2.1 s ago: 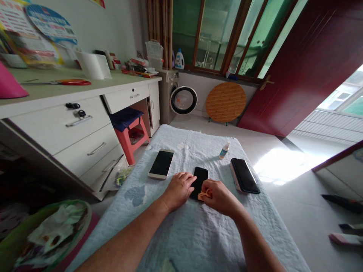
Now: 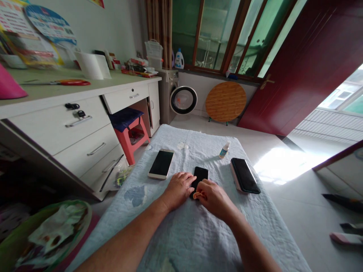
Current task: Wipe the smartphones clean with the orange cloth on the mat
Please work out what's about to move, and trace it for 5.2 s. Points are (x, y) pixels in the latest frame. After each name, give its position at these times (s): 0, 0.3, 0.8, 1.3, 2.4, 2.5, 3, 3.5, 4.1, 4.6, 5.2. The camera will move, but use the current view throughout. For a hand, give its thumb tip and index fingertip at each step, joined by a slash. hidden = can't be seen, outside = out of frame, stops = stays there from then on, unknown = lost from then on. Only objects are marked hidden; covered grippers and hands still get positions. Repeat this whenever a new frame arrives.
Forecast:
black-screen smartphone with silver back: (200, 184) (200, 184) (200, 185) (203, 188) (208, 193) stops
small orange cloth: (198, 196) (201, 184) (202, 184) (210, 174) (205, 173) (207, 173) (208, 174) (205, 173) (211, 173) (208, 174) (202, 174)
left hand: (194, 188)/(198, 179) (197, 190)/(198, 179) (203, 206)/(199, 180) (201, 211)/(201, 183) (204, 217)/(207, 189) (204, 218)/(207, 189) (204, 217)/(207, 189) (204, 217)/(207, 189) (204, 217)/(207, 189) (204, 217)/(207, 189) (205, 215)/(208, 192)
right hand: (199, 194)/(200, 196) (202, 183)/(201, 187) (202, 183)/(202, 188) (213, 173)/(210, 176) (207, 173)/(204, 177) (209, 173)/(206, 177) (211, 173)/(208, 178) (207, 172)/(204, 176) (214, 174)/(211, 178) (211, 173)/(209, 177) (204, 174)/(200, 176)

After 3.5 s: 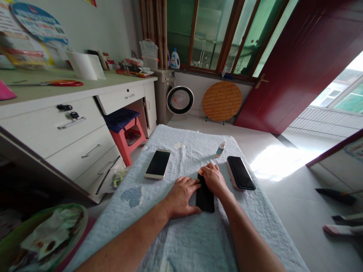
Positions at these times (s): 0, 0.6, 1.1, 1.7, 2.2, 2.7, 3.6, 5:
black-screen smartphone with silver back: (205, 192) (205, 192) (205, 192) (205, 192) (205, 191) (201, 184) stops
small orange cloth: (201, 172) (207, 172) (205, 173) (198, 173) (196, 177) (192, 171) (193, 194) (193, 192)
left hand: (201, 215)/(204, 187) (201, 215)/(203, 187) (201, 215)/(203, 187) (202, 213)/(205, 190) (202, 212)/(205, 190) (200, 202)/(197, 186) (197, 199)/(192, 170) (195, 197)/(192, 169)
right hand: (204, 171)/(201, 174) (210, 172)/(207, 176) (208, 172)/(205, 176) (201, 173)/(197, 174) (197, 175)/(195, 179) (193, 170)/(192, 173) (193, 193)/(194, 199) (192, 193)/(194, 198)

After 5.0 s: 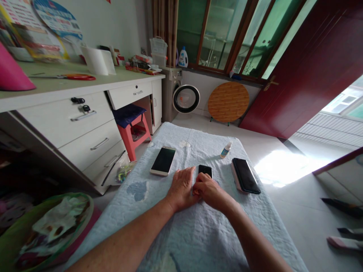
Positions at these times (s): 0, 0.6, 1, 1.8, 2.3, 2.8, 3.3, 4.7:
small orange cloth: (197, 191) (198, 167) (201, 169) (207, 174) (212, 178) (213, 187) (216, 189) (209, 178)
left hand: (199, 196)/(196, 168) (204, 195)/(197, 168) (200, 193)/(196, 168) (203, 194)/(201, 178) (203, 195)/(202, 179) (201, 194)/(202, 179) (202, 195)/(202, 180) (196, 191)/(199, 176)
right hand: (196, 192)/(197, 196) (200, 165)/(197, 168) (197, 183)/(197, 188) (211, 173)/(207, 176) (216, 178)/(213, 182) (213, 184)/(211, 187) (214, 182)/(212, 184) (209, 177)/(209, 179)

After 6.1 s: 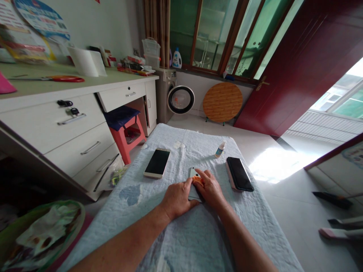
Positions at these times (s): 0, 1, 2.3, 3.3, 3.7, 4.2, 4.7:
small orange cloth: (197, 181) (195, 185) (194, 186) (195, 186) (198, 195) (203, 173) (201, 175)
left hand: (199, 203)/(193, 183) (192, 185)/(193, 186) (191, 184)/(193, 183) (196, 204)/(192, 181) stops
right hand: (196, 181)/(195, 171) (203, 188)/(194, 184) (197, 187)/(193, 186) (199, 188)/(194, 190) (202, 196)/(196, 199) (204, 172)/(201, 174) (202, 176)/(199, 178)

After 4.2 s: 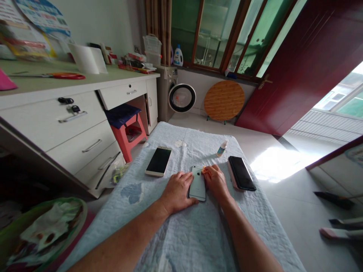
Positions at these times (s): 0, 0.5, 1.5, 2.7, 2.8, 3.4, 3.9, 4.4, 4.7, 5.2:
small orange cloth: (205, 172) (202, 174) (201, 173) (193, 167) (192, 165) (203, 167) (195, 165) (193, 187) (194, 184) (196, 166)
left hand: (197, 203)/(197, 179) (198, 203)/(196, 178) (198, 202)/(197, 178) (200, 204)/(197, 178) (200, 204)/(197, 178) (199, 203)/(196, 180) (199, 203)/(194, 177) (197, 203)/(192, 170) (198, 203)/(193, 174) (198, 203)/(193, 179)
right hand: (205, 171)/(203, 172) (204, 175)/(201, 177) (202, 175)/(199, 176) (194, 166)/(192, 168) (193, 166)/(190, 168) (206, 168)/(202, 169) (195, 166)/(192, 168) (194, 188)/(188, 191) (196, 185)/(191, 188) (197, 166)/(193, 167)

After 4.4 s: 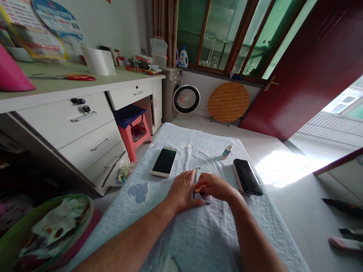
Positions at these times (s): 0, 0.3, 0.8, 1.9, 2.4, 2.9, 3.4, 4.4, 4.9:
small orange cloth: (199, 189) (200, 186) (201, 168) (204, 173) (203, 192) (199, 168) (206, 168) (203, 167) (209, 168)
left hand: (203, 206)/(197, 171) (204, 205)/(199, 176) (203, 205)/(198, 180) stops
right hand: (200, 190)/(194, 193) (202, 186)/(196, 189) (202, 167)/(198, 169) (206, 175)/(200, 175) (204, 193)/(199, 196) (200, 169)/(196, 170) (208, 169)/(205, 172) (205, 166)/(202, 168) (210, 167)/(209, 171)

